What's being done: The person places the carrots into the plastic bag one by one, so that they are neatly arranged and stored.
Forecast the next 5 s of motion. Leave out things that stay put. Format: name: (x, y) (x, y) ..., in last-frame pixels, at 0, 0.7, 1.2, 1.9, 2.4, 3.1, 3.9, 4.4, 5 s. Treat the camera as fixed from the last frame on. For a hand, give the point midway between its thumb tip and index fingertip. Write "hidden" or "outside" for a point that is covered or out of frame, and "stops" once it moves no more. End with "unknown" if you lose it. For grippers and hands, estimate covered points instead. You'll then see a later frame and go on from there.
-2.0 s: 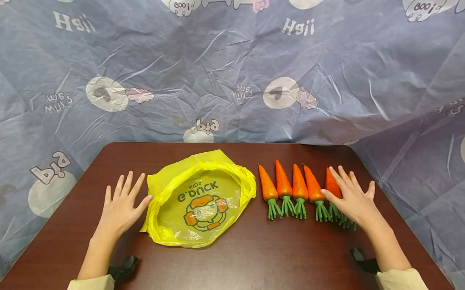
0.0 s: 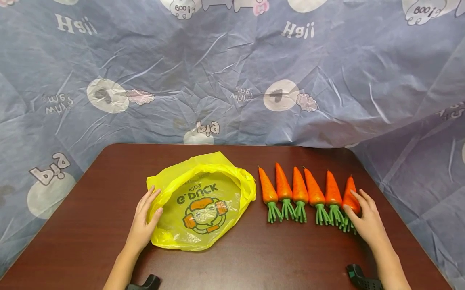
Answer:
orange toy carrot: (351, 201) (352, 202) (351, 203) (346, 195) (323, 193) (283, 203) (244, 213) (229, 213) (209, 217)
right hand: (354, 198) (353, 201) (354, 202) (349, 193) (327, 193) (286, 204) (247, 215) (232, 217) (211, 220)

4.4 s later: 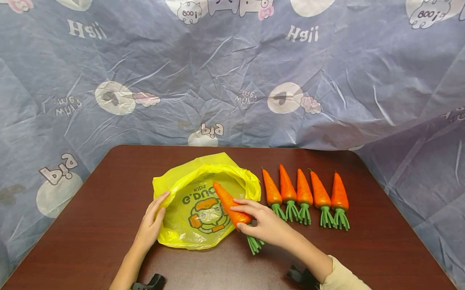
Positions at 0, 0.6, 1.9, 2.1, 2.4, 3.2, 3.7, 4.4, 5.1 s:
orange toy carrot: (235, 213) (215, 217) (180, 211) (177, 213) (174, 214) (174, 217) stops
right hand: (238, 217) (217, 219) (178, 213) (175, 215) (171, 216) (173, 219) (176, 217) (187, 203) (200, 197)

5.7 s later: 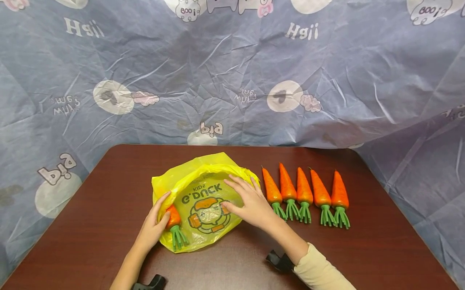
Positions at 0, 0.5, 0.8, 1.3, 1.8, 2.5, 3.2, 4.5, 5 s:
right hand: (228, 192) (251, 193) (262, 193) (283, 194) (301, 192) (327, 187) (340, 195) (344, 197) (338, 193)

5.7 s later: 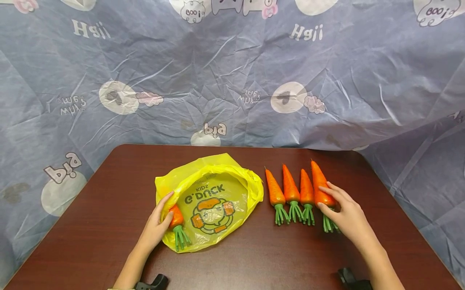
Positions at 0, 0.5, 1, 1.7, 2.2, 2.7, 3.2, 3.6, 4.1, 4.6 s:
orange toy carrot: (323, 194) (306, 199) (283, 202) (250, 215) (228, 220) (209, 217) (195, 211) (188, 207) stops
right hand: (323, 196) (307, 202) (286, 209) (253, 221) (233, 226) (212, 222) (195, 214) (187, 209) (186, 210) (184, 213)

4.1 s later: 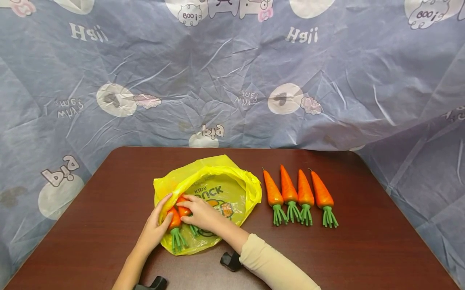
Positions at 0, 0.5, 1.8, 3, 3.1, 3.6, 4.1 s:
right hand: (184, 211) (183, 215) (207, 195) (273, 190) (280, 190) (310, 189) (320, 195)

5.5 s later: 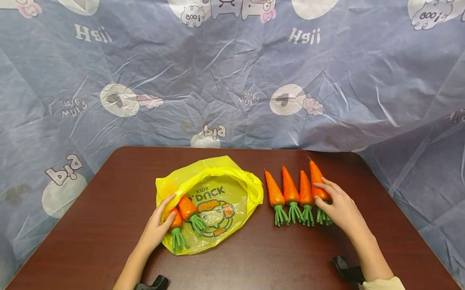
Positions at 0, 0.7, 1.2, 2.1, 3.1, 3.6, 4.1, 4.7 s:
orange toy carrot: (320, 189) (289, 194) (263, 208) (229, 214) (207, 200) (201, 198) stops
right hand: (320, 191) (292, 199) (265, 214) (232, 219) (207, 203) (201, 201) stops

